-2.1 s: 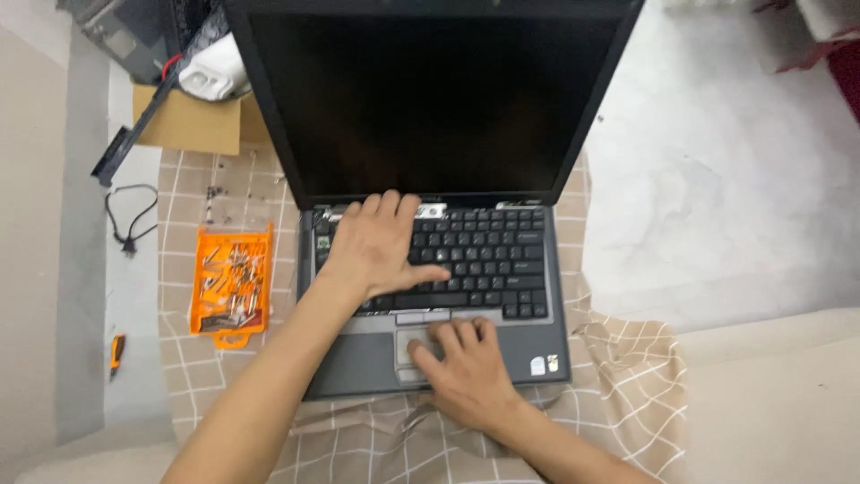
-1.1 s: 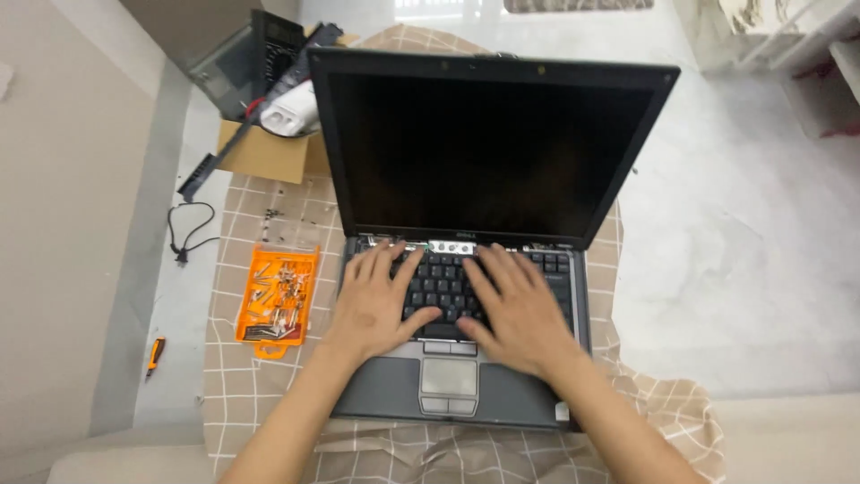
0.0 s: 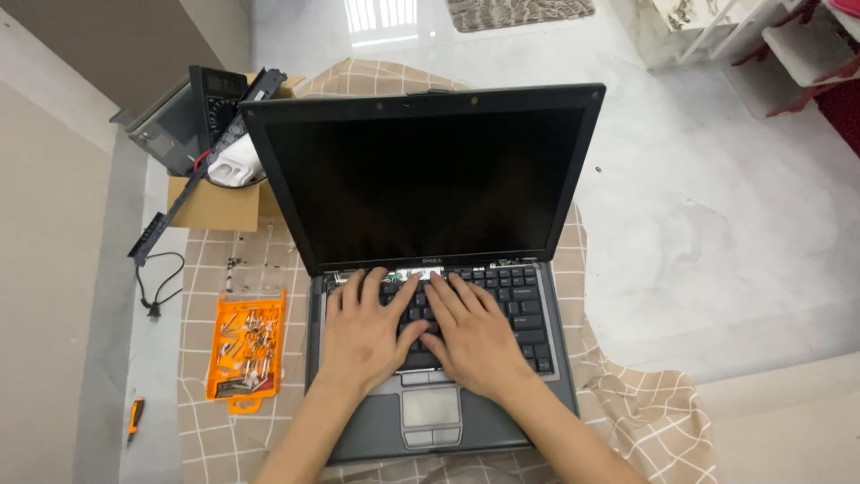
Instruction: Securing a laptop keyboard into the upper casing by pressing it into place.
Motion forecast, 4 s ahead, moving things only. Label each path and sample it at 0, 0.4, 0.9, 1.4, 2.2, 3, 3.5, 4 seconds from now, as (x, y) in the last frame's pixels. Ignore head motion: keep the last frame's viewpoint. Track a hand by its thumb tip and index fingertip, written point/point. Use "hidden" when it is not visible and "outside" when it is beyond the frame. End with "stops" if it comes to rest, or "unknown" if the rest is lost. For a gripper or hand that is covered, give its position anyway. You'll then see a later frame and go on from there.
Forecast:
left hand: (425, 323)/(412, 277) (424, 313)/(404, 277) (425, 323)/(405, 278) (436, 321)/(415, 276) (436, 320)/(416, 279) (429, 325)/(403, 273) (418, 323)/(392, 279) (371, 306)/(361, 281)
right hand: (423, 337)/(428, 290) (424, 328)/(425, 289) (423, 311)/(421, 276) (431, 313)/(431, 279) (437, 314)/(436, 278) (440, 314)/(442, 277) (437, 314)/(451, 271) (517, 284)/(516, 268)

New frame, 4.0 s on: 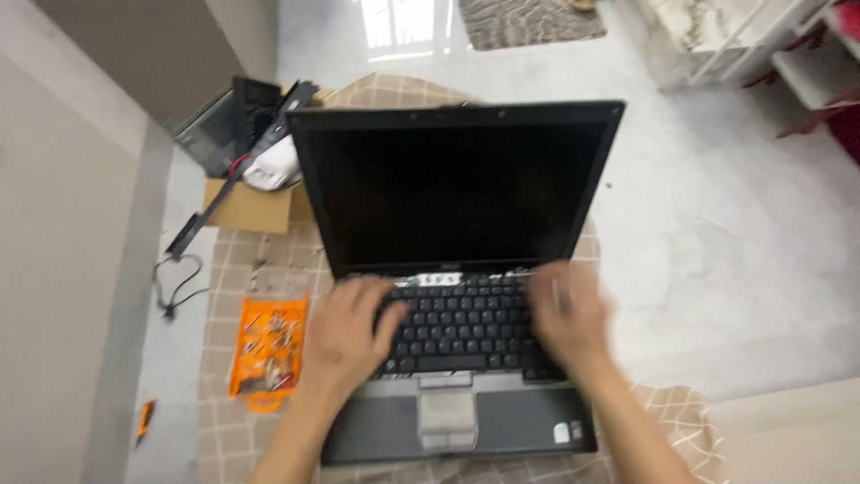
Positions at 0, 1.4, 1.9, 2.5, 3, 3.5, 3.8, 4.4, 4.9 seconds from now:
left hand: (397, 307)/(388, 283) (466, 355)/(431, 280) (451, 340)/(407, 287) (396, 309)/(354, 292) (351, 278)/(339, 285) (366, 319)/(345, 293) (427, 353)/(415, 306) (434, 362)/(413, 285) (421, 376)/(406, 285)
right hand: (537, 290)/(536, 275) (456, 438)/(436, 429) (456, 459)/(444, 431) (531, 309)/(563, 292) (582, 267)/(577, 277) (546, 282)/(560, 276) (470, 364)/(483, 307) (464, 443)/(465, 349) (480, 369)/(463, 288)

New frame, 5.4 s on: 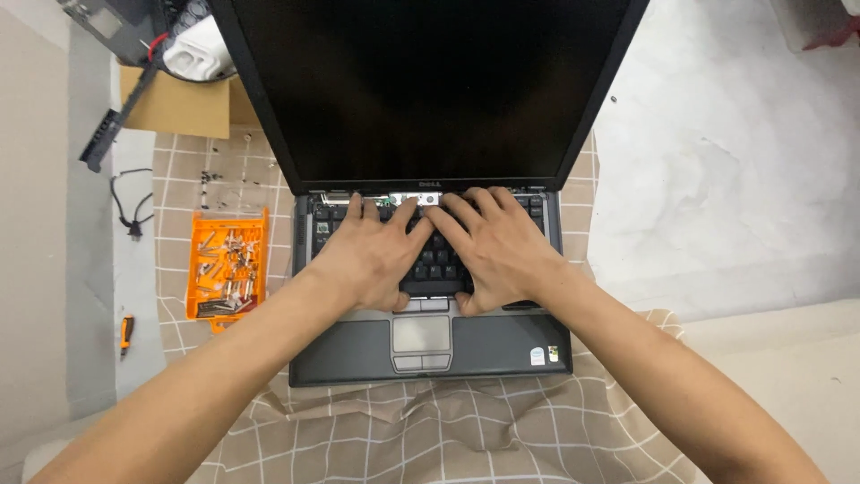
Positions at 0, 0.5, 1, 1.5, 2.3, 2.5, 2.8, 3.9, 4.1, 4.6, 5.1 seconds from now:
left hand: (397, 302)/(428, 216) (402, 304)/(435, 223) (519, 256)/(506, 196) (510, 251)/(488, 198) (458, 54)/outside outside outside (334, 217)/(313, 209) (338, 224)/(317, 212) (332, 236)/(316, 186) (328, 260)/(326, 202)
right hand: (468, 301)/(430, 209) (467, 290)/(433, 269) (562, 197)/(568, 178) (537, 207)/(536, 187) (554, 179)/(591, 141) (546, 179)/(587, 135) (548, 174)/(589, 133) (532, 236)/(555, 225) (539, 226)/(556, 222) (551, 224)/(560, 193) (550, 245)/(551, 207)

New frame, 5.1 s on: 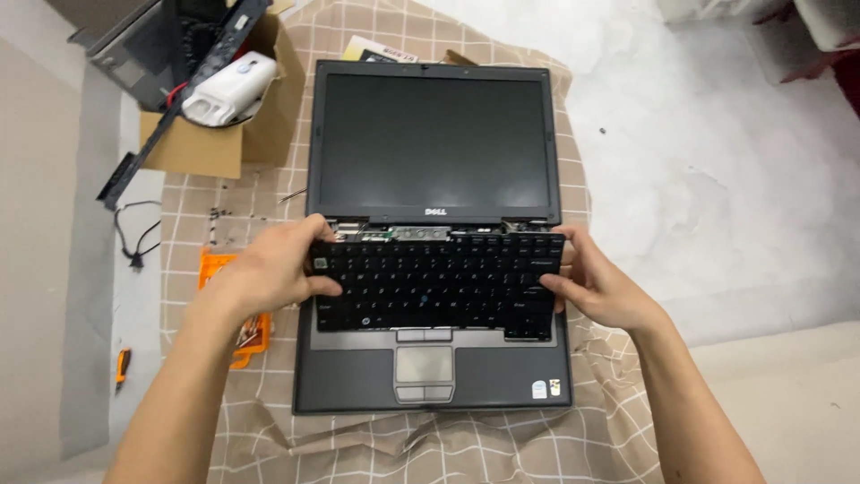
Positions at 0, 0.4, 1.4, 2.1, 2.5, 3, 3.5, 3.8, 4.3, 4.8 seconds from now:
dark gray Dell laptop: (435, 212) (435, 212) (435, 222) (434, 220) (428, 233) stops
left hand: (333, 296)/(332, 240) (488, 312)/(500, 238) (497, 316)/(473, 243) (512, 315)/(479, 250) (500, 299)/(487, 231) (427, 294)/(393, 229) (435, 322)/(444, 241) (439, 316)/(441, 237) (441, 316)/(443, 237) (490, 291)/(441, 245)
right hand: (546, 278)/(546, 242) (558, 297)/(562, 272) (547, 352)/(543, 359) (534, 359)/(548, 347) (484, 307)/(507, 245) (449, 397)/(457, 295) (421, 409)/(429, 420) (431, 430)/(444, 430) (439, 425)/(458, 438) (445, 416)/(459, 429)

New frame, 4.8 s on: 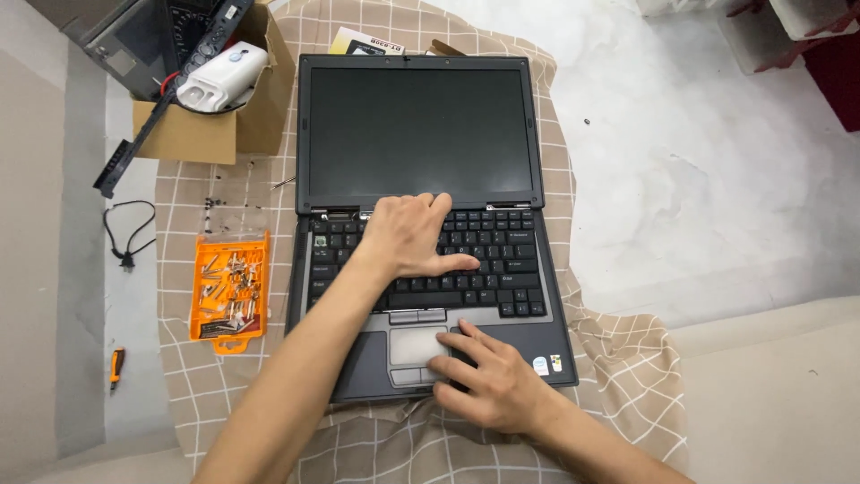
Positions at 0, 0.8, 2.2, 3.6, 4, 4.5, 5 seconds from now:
black laptop keyboard: (422, 262) (420, 270) (420, 276) (422, 270) (417, 275) (419, 279) (423, 287)
left hand: (479, 264)/(431, 223) (467, 260)/(435, 225) (419, 298)/(437, 219) (488, 279)/(459, 226) (489, 283)/(459, 232) (469, 311)/(457, 231) (476, 251)/(464, 230)
right hand: (439, 378)/(452, 390) (433, 399)/(414, 320) (433, 405)/(441, 362) (425, 408)/(430, 407) (424, 405)/(443, 407) (428, 406)/(438, 396) (449, 407)/(411, 331)

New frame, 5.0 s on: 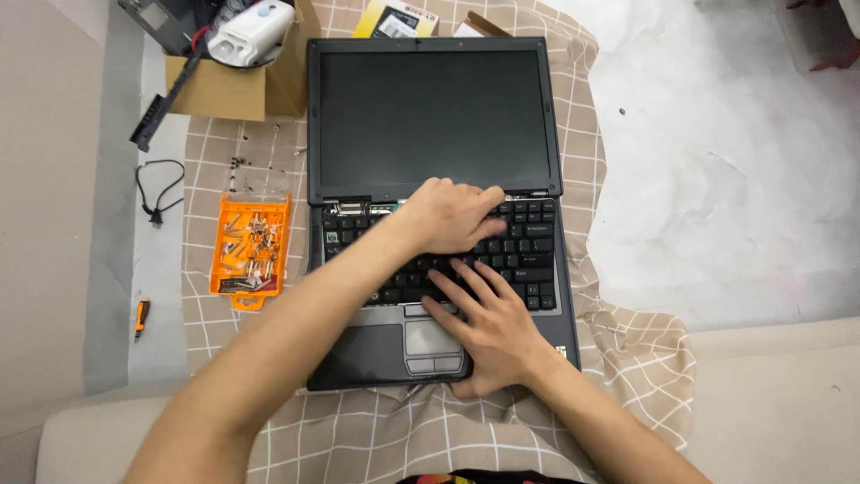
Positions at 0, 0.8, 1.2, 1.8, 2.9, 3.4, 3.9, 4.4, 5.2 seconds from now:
black laptop keyboard: (438, 257) (439, 242) (434, 234) (436, 243) (430, 249) (436, 244) stops
left hand: (495, 225)/(484, 204) (390, 253)/(410, 191) (396, 241)/(403, 187) (414, 258)/(411, 191) (404, 277)/(414, 183) (408, 279)/(408, 195) (407, 279)/(407, 193) (404, 273)/(409, 188) (423, 269)/(409, 190)
right hand: (454, 377)/(423, 299) (401, 360)/(407, 364) (407, 349)/(420, 363) (414, 342)/(423, 354) (442, 332)/(429, 298) (438, 367)/(431, 305) (448, 371)/(442, 302) (418, 360)/(423, 325) (424, 356)/(427, 328)

